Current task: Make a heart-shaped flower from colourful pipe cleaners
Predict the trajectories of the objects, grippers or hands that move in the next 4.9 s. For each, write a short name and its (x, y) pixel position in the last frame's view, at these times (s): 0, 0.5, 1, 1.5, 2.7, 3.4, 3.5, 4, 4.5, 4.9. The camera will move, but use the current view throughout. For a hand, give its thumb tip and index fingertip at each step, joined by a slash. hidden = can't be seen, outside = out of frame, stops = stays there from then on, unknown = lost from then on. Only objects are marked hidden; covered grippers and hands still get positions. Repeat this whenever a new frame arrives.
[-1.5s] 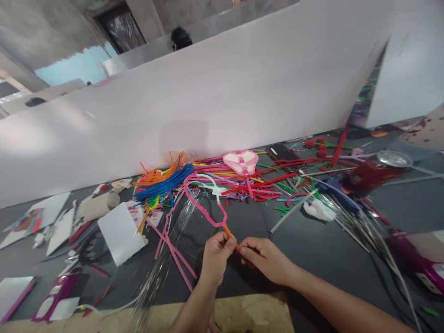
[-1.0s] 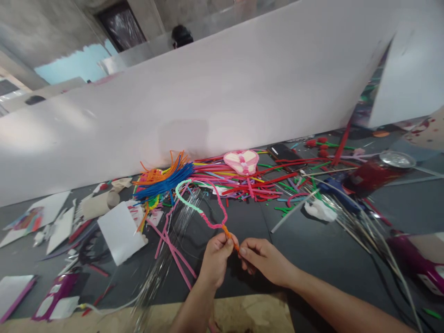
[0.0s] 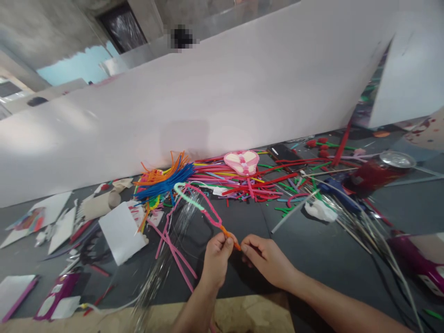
pink and mint pipe cleaner loop with orange stem: (210, 214) (201, 210) (210, 213) (215, 201) (209, 200) (212, 202) (211, 202) (203, 215) (207, 209) (206, 202)
left hand: (233, 237)/(235, 245) (233, 235)/(235, 236) (234, 236)/(234, 243) (236, 237)/(237, 240) (235, 236)/(235, 238) (235, 235)/(234, 243) (235, 235)/(234, 243) (235, 236)/(237, 240) (235, 238)/(235, 241) (236, 236)/(237, 235)

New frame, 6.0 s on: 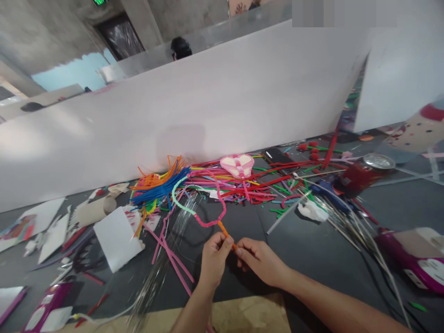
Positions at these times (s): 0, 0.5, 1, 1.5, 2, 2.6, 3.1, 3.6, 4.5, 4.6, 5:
pink and mint pipe cleaner loop with orange stem: (206, 208) (208, 209) (199, 214) (200, 211) (204, 211) (207, 205) (203, 212) (203, 214) (210, 209) (207, 208) (205, 205)

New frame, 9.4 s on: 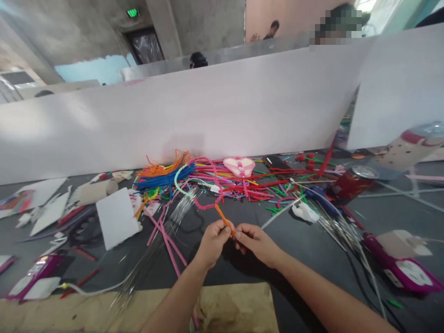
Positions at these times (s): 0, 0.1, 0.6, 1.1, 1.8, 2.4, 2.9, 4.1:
pink and mint pipe cleaner loop with orange stem: (205, 192) (201, 193) (202, 195) (198, 196) (198, 198) (200, 195) (196, 200) (185, 199)

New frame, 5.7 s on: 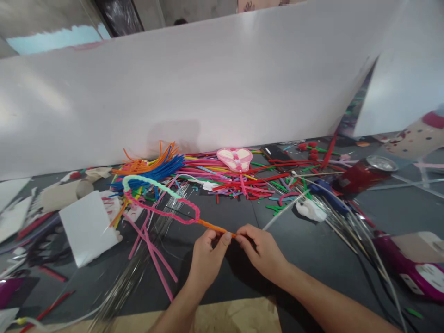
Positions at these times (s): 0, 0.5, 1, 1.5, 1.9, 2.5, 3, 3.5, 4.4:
pink and mint pipe cleaner loop with orange stem: (175, 206) (179, 204) (195, 198) (193, 196) (193, 194) (188, 184) (181, 181) (185, 185) (185, 195)
left hand: (228, 233)/(228, 238) (228, 235)/(229, 239) (229, 238)/(230, 242) (232, 236)/(232, 237) (229, 238)/(229, 242) (228, 232)/(228, 230) (224, 230)/(223, 229) (225, 231)/(223, 230) (225, 230)/(223, 233)
right hand: (238, 236)/(237, 244) (234, 237)/(238, 250) (235, 237)/(238, 252) (233, 237)/(236, 250) (232, 239)/(235, 256) (230, 240)/(232, 249) (240, 231)/(235, 231) (302, 178)/(301, 180) (292, 183)/(288, 186)

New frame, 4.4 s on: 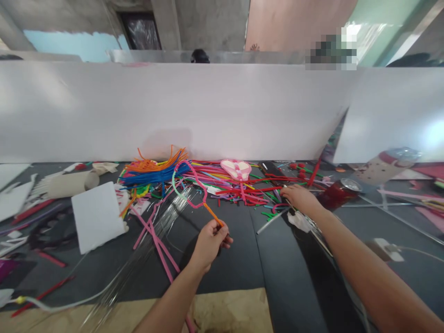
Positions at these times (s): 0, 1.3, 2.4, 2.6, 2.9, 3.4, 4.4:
pink and mint pipe cleaner loop with orange stem: (197, 192) (204, 206) (185, 204) (184, 201) (196, 202) (187, 202) (197, 205)
left hand: (230, 225)/(226, 228) (242, 233)/(235, 236) (231, 231)/(231, 234) (231, 232)/(231, 235) (237, 237)/(237, 240) (232, 229)/(231, 234) (236, 233)/(235, 236)
right hand: (284, 194)/(281, 197) (245, 237)/(240, 242) (235, 246)/(234, 259) (239, 249)/(240, 260) (245, 234)/(242, 245) (240, 244)/(243, 259) (240, 240)/(241, 255)

